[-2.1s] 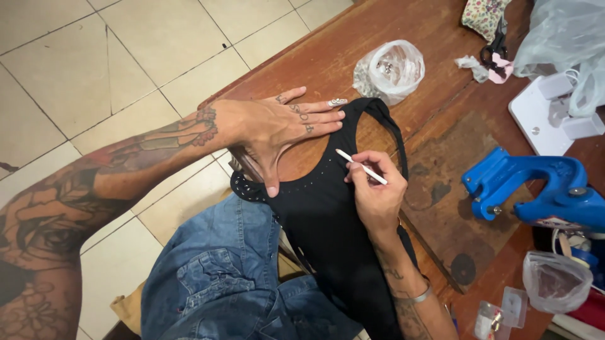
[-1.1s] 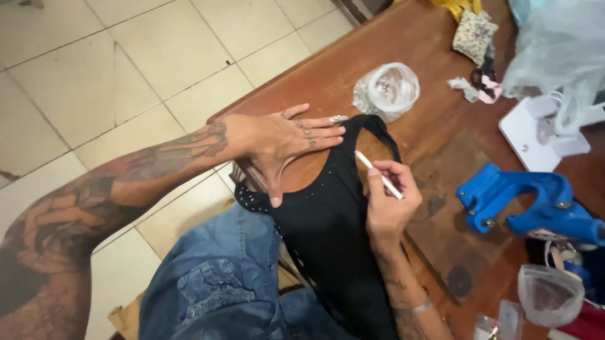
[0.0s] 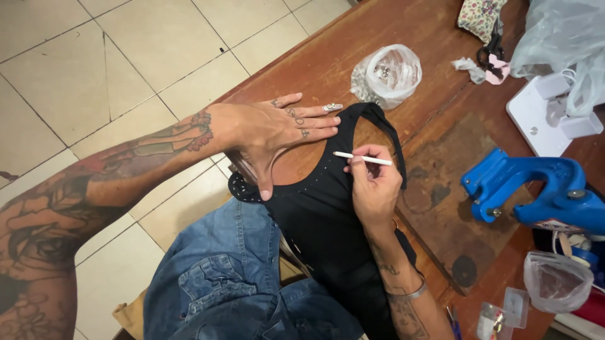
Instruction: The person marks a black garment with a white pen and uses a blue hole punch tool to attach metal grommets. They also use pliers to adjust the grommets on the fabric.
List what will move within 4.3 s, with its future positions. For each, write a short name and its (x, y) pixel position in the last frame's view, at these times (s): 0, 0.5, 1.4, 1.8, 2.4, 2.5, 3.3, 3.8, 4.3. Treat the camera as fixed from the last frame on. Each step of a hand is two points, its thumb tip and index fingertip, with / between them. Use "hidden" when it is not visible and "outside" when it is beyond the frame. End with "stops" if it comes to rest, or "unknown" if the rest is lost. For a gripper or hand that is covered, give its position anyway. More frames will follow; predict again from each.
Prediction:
black garment with metal grommets: (324, 231) (325, 231) (324, 231) (329, 228) (328, 224) (330, 228) (330, 244) stops
white marking pen: (363, 158) (365, 157) (361, 155) (408, 143) (409, 134) (406, 148) (364, 176) (360, 179) (385, 171)
left hand: (266, 205)/(338, 131) (266, 205)/(337, 130) (265, 206)/(337, 130) (269, 205)/(337, 130) (324, 143)/(335, 132) (328, 134)/(336, 129) (359, 116)/(355, 99) (347, 108)/(357, 76) (320, 120)/(335, 115)
right hand: (358, 155)/(357, 152) (360, 154)/(358, 151) (354, 153)/(353, 148) (389, 139)/(380, 123) (382, 131)/(382, 112) (394, 145)/(392, 122) (342, 183)/(334, 174) (342, 185)/(334, 176) (368, 171)/(358, 157)

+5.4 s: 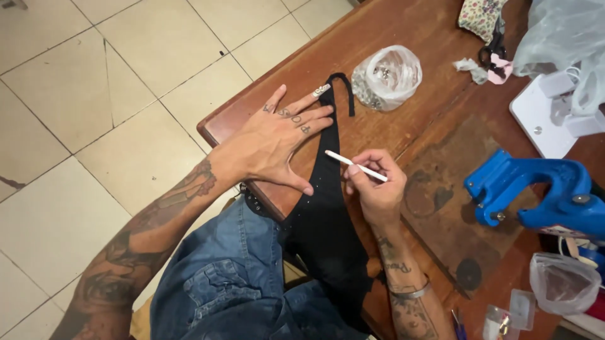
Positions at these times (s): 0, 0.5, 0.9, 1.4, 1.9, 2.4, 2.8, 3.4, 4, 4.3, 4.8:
right hand: (349, 166)/(354, 158) (347, 163)/(348, 160) (345, 168)/(344, 165) (347, 166)/(345, 162) (350, 163)/(347, 163) (347, 165)/(343, 164) (353, 161)/(351, 159) (348, 162)/(348, 159) (354, 157)/(354, 154) (350, 159)/(352, 154) (346, 160)/(349, 154)

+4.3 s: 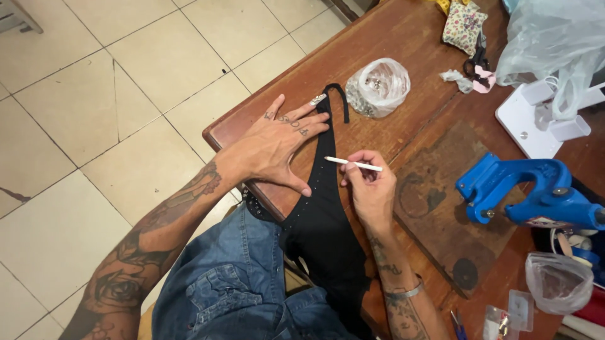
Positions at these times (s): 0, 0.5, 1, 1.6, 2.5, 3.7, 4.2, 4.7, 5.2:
white marking pen: (354, 163) (351, 163) (360, 157) (356, 147) (352, 147) (353, 145) (359, 141) (363, 138) (358, 145)
left hand: (313, 200)/(326, 129) (313, 199)/(326, 128) (313, 199)/(325, 127) (314, 201)/(327, 128) (315, 199)/(326, 127) (314, 199)/(326, 128) (313, 199)/(326, 127) (312, 198)/(331, 125) (320, 182)/(325, 126)
right hand: (348, 163)/(350, 158) (344, 164)/(347, 158) (355, 156)/(357, 151) (350, 143)/(349, 143) (349, 145)/(347, 144) (349, 145)/(347, 140) (354, 139)/(354, 135) (359, 136)/(359, 132) (332, 155)/(334, 150)

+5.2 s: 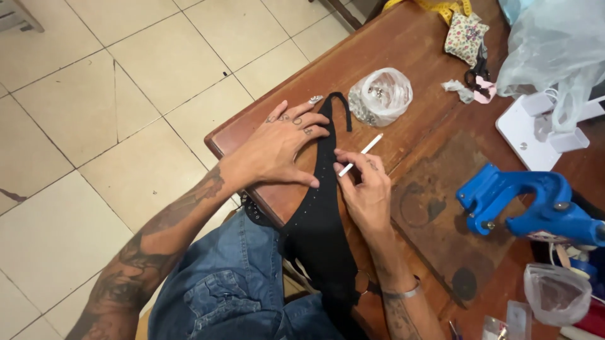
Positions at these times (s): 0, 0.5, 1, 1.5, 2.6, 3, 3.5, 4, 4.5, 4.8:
black garment with metal grommets: (318, 238) (318, 237) (317, 239) (316, 240) (320, 262) (322, 260) (320, 262) (324, 257) (327, 274) outside
white marking pen: (361, 155) (363, 152) (365, 154) (358, 148) (395, 212) (416, 197) (414, 193) (387, 168) (422, 189) outside
left hand: (322, 191)/(328, 135) (336, 171)/(332, 136) (326, 182)/(329, 139) (326, 183)/(330, 141) (336, 220)/(353, 174) (339, 220)/(354, 174) (336, 224)/(352, 167) (303, 251)/(290, 243) (294, 270)/(289, 261) (341, 339)/(347, 287)
right hand: (334, 164)/(337, 159) (336, 167)/(341, 161) (334, 168)/(342, 156) (364, 144)/(354, 141) (339, 204)/(340, 194) (346, 207)/(360, 181) (419, 200)/(401, 170) (346, 196)/(346, 177) (379, 227)/(373, 219) outside

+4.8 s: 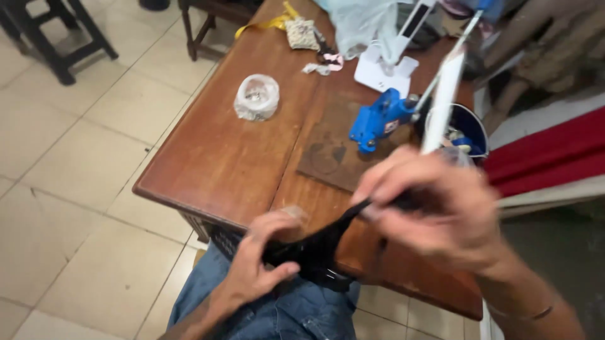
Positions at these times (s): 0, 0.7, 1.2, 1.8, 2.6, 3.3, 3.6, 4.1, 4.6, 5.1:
black garment with metal grommets: (310, 253) (265, 74) (272, 172) (281, 175) (283, 180) (281, 174) stops
white marking pen: (442, 102) (561, 166) (429, 225) (434, 226) (427, 249) (431, 216) (417, 231) (438, 229) (457, 247) (401, 225)
right hand: (370, 211)/(384, 195) (492, 174)/(516, 170) (381, 243)/(390, 238) (387, 245)/(395, 237) (395, 256)/(393, 257) (425, 255)/(425, 233) (390, 248)/(388, 239) (404, 247)/(406, 231) (472, 262)/(468, 239) (392, 235)/(392, 227)

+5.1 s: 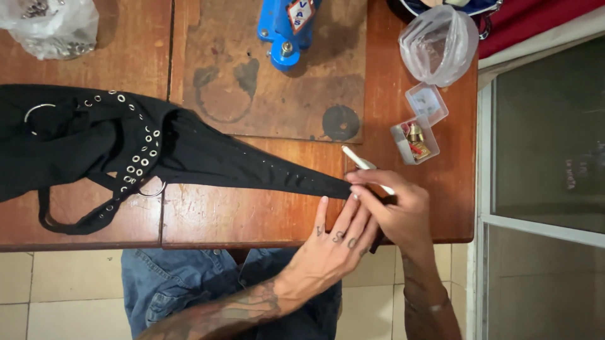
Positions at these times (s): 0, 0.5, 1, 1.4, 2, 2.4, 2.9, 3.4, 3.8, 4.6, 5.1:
white marking pen: (368, 170) (372, 193) (340, 193) (348, 198) (350, 195) (347, 194) (345, 193) (358, 195) (345, 200) (358, 196) (356, 204)
left hand: (363, 244)/(377, 215) (325, 246)/(323, 217) (322, 247)/(319, 214) (282, 211)/(301, 194) (293, 192)/(294, 175) stops
right hand: (356, 187)/(355, 178) (373, 203)/(364, 190) (345, 204)/(334, 196) (355, 198)/(347, 192) (354, 193)/(349, 189) (350, 190)/(343, 189) (351, 189)/(342, 188) (365, 193)/(355, 189) (347, 198)/(341, 193) (362, 197)/(356, 193) (357, 202)/(353, 198)

